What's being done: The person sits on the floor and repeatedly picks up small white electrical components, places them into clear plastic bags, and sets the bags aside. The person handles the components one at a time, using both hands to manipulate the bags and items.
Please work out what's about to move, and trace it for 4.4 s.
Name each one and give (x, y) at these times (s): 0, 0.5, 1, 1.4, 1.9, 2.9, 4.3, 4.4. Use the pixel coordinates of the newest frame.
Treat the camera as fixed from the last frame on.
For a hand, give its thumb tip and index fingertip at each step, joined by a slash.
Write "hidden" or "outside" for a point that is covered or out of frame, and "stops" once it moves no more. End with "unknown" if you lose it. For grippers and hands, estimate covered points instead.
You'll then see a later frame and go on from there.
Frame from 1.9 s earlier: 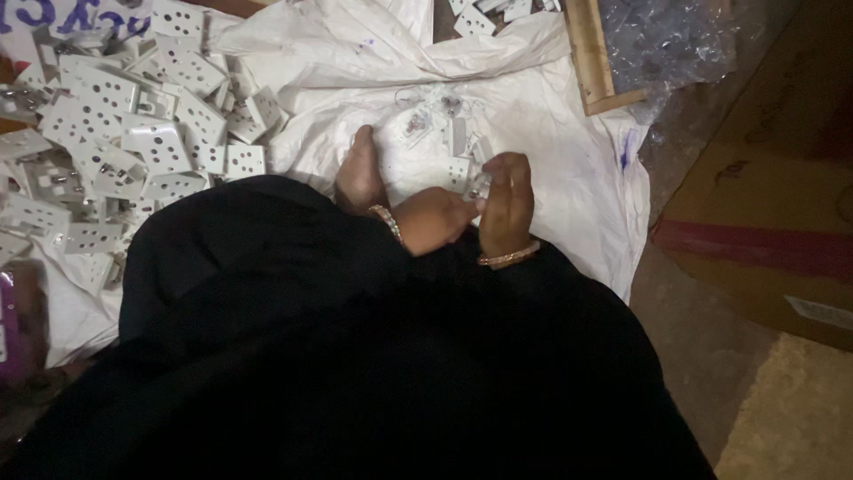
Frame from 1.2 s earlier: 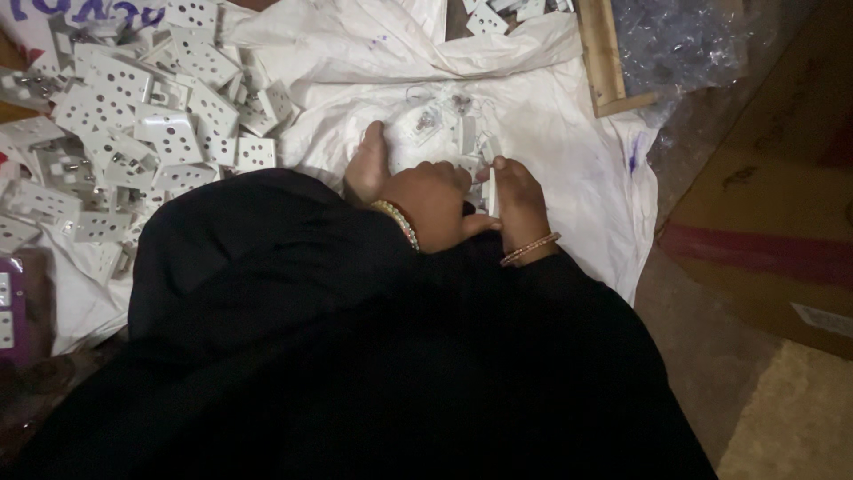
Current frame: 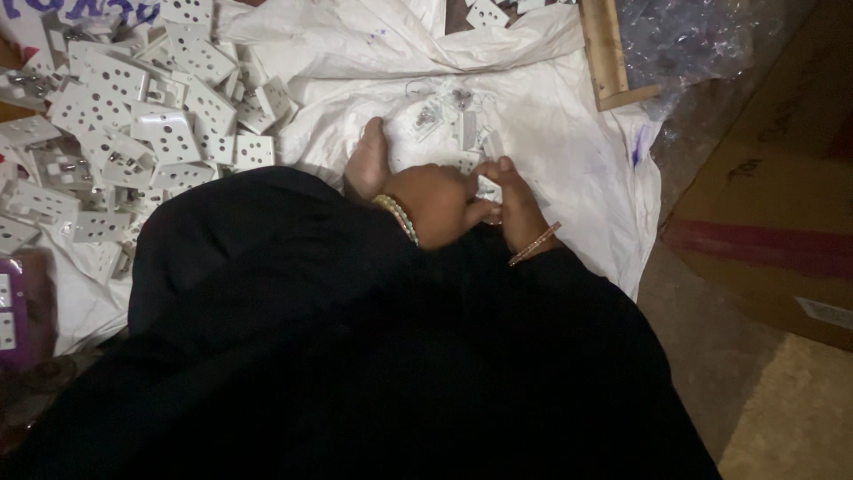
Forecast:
white socket plate: (489, 188) (498, 185) (498, 189) (489, 184) (513, 162) (473, 182) (471, 203) (484, 210)
small clear plastic bag: (489, 195) (499, 208) (483, 229) (480, 227) (498, 174) (475, 159) (467, 181) (468, 162)
thin metal hand tool: hidden hidden hidden hidden (447, 145) (455, 131) (453, 167) (450, 157)
left hand: (492, 215)/(461, 207) (496, 230)/(469, 227) (495, 209)/(510, 169) (479, 185)/(496, 170) (444, 174)/(446, 135) (458, 150)/(452, 144) (474, 171)/(471, 176) (473, 164)/(462, 172)
right hand: (504, 154)/(468, 183) (526, 146)/(479, 171) (524, 136)/(468, 168) (504, 143)/(467, 161) (542, 140)/(508, 144) (465, 180)/(464, 165) (453, 198)/(453, 137) (479, 178)/(463, 136)

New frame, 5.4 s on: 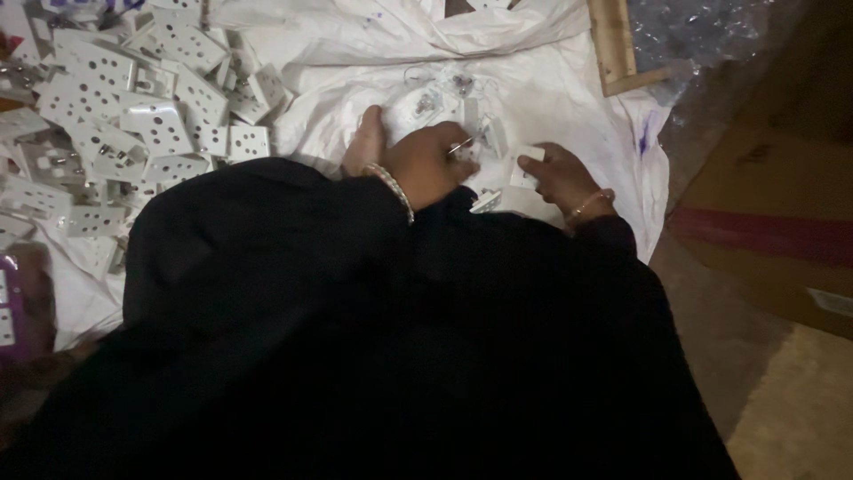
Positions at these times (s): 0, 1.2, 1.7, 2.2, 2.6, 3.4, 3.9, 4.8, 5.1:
white socket plate: (486, 201) (484, 203) (483, 182) (453, 152) hidden hidden hidden hidden hidden
white socket plate: (528, 167) (495, 221) (492, 203) (442, 176) hidden hidden hidden hidden hidden
white socket with metal terminals: hidden hidden hidden (468, 150) (468, 150) (451, 153) (501, 146) (506, 221) (567, 240)
small clear plastic bag: hidden hidden hidden hidden hidden (451, 154) (499, 151) (473, 193) (508, 185)
thin metal hand tool: (460, 145) (463, 161) (474, 165) hidden hidden hidden hidden hidden hidden
left hand: (472, 169)/(467, 143) (460, 186)/(449, 166) (486, 204)/(483, 147) (450, 164)/(458, 113) (383, 174)/(374, 132) (452, 176)/(430, 155) (478, 162)/(458, 142) (491, 231)/(435, 206) (518, 226)/(461, 203)
right hand: (516, 159)/(523, 155) (486, 210)/(499, 192) (486, 183)/(498, 174) (488, 169)/(487, 128) (537, 131)/(527, 121) (457, 170)/(453, 148) (520, 122)/(512, 138) (469, 141)/(468, 162) (516, 121)/(500, 142)

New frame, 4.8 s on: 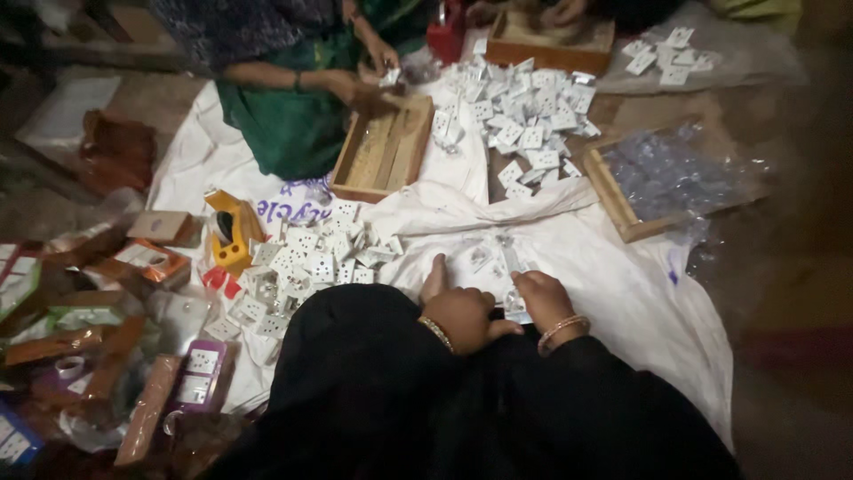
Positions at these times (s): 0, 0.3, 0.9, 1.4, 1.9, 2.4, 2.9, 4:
white socket with metal terminals: (517, 305) (554, 308) (587, 341) (529, 309) (517, 280) (517, 284) (511, 284) (506, 296)
small clear plastic bag: (517, 311) (538, 297) (569, 314) (534, 303) (525, 288) (527, 291) (514, 292) (507, 304)
left hand: (523, 331)/(482, 317) (540, 321)/(498, 308) (563, 346)/(535, 332) (537, 326)/(506, 329) (534, 299)/(519, 318) (530, 299)/(500, 330) (511, 311)/(491, 305) (505, 320)/(516, 281)
right hand: (515, 274)/(518, 292) (541, 252)/(534, 270) (576, 280)/(548, 284) (552, 274)/(529, 283) (541, 268)/(530, 274) (549, 272)/(527, 276) (544, 275)/(514, 279) (517, 279)/(495, 288)

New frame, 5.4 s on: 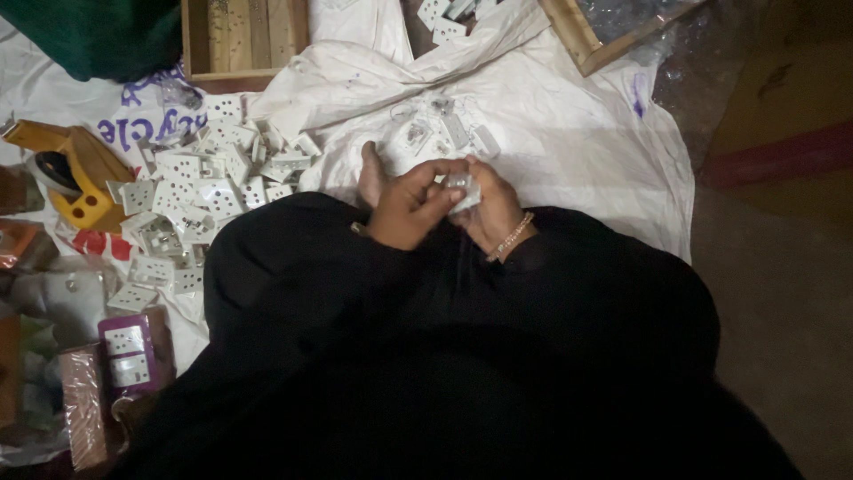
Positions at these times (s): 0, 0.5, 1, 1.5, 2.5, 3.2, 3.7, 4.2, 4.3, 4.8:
white socket with metal terminals: (461, 193) (474, 180) (480, 189) (463, 182) (481, 184) (482, 187) (473, 181) (472, 178) (469, 181) (467, 189)
small clear plastic bag: (458, 185) (472, 189) (481, 205) (475, 201) (479, 172) (477, 168) (474, 172) (471, 173) (469, 177) (467, 191)
left hand: (463, 199)/(468, 167) (476, 218)/(480, 168) (465, 216)/(459, 161) (458, 199)/(456, 162) (483, 222)/(436, 186) (479, 221)/(461, 215) (477, 199)/(455, 232) (476, 199)/(455, 164) (479, 203)/(465, 155) (480, 208)/(467, 154)
right hand: (470, 159)/(443, 174) (490, 146)/(473, 155) (491, 138)/(458, 160) (468, 153)/(443, 183) (478, 152)/(490, 179) (492, 140)/(462, 169) (484, 153)/(478, 164) (491, 145)/(475, 161) (489, 149)/(466, 166) (484, 154)/(460, 170)

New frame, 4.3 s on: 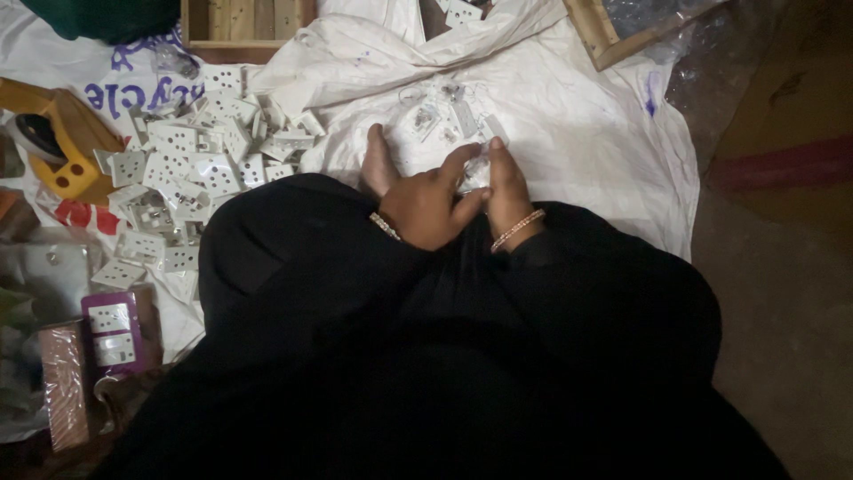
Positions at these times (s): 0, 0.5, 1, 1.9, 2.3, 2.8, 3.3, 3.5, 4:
small clear plastic bag: (476, 168) (472, 183) (475, 193) (479, 202) (495, 208) (490, 209) (489, 213) (490, 212) (490, 206)
left hand: (486, 195)/(474, 146) (488, 201)/(477, 145) (489, 205)/(483, 154) (465, 185)/(472, 146) (460, 162)/(448, 170) (462, 164)/(441, 174) (450, 163)/(454, 149) (455, 156)/(452, 139) (458, 176)/(467, 156)
right hand: (497, 141)/(471, 157) (491, 145)/(464, 160) (483, 155)/(452, 164) (467, 175)/(463, 140) (475, 165)/(457, 180) (467, 167)/(449, 166) (480, 149)/(450, 177) (480, 146)/(450, 169) (480, 151)/(463, 178)

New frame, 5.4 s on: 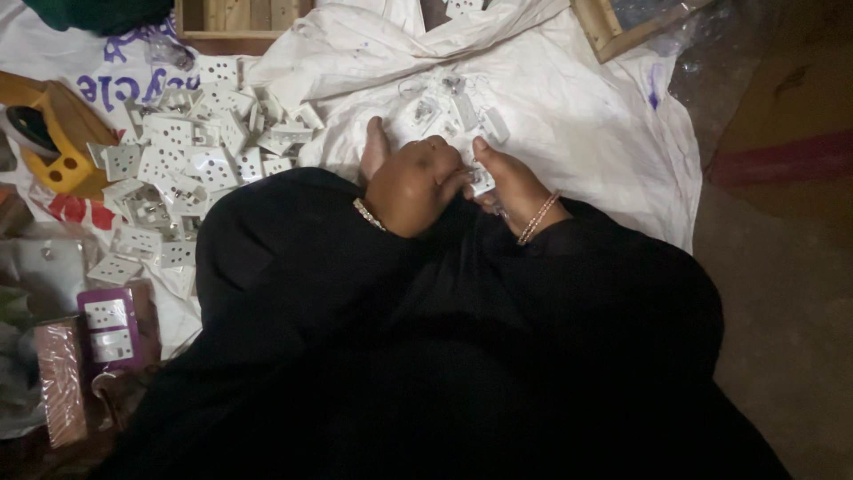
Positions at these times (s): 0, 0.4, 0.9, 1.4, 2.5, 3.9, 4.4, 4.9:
white socket with metal terminals: (478, 179) (492, 152) (479, 164) (474, 173) (485, 167) (483, 155) (483, 149) (483, 144)
small clear plastic bag: (494, 205) (497, 191) (461, 218) (456, 217) (511, 234) (489, 202) (473, 169) (628, 100)
thin metal hand tool: hidden hidden hidden (463, 156) (457, 155) hidden (455, 148) (487, 212)
left hand: (467, 179)/(456, 175) (489, 210)/(483, 205) (471, 179)/(468, 157) (461, 174)/(458, 178) (481, 166)/(478, 150) (483, 179)/(482, 172) (460, 162)/(462, 147) (496, 223)/(499, 210)
right hand: (479, 140)/(466, 172) (515, 121)/(472, 144) (489, 135)/(466, 148) (481, 145)/(469, 154) (479, 196)/(476, 158) (497, 134)/(480, 141) (464, 161)/(458, 131) (647, 69)/(636, 70)

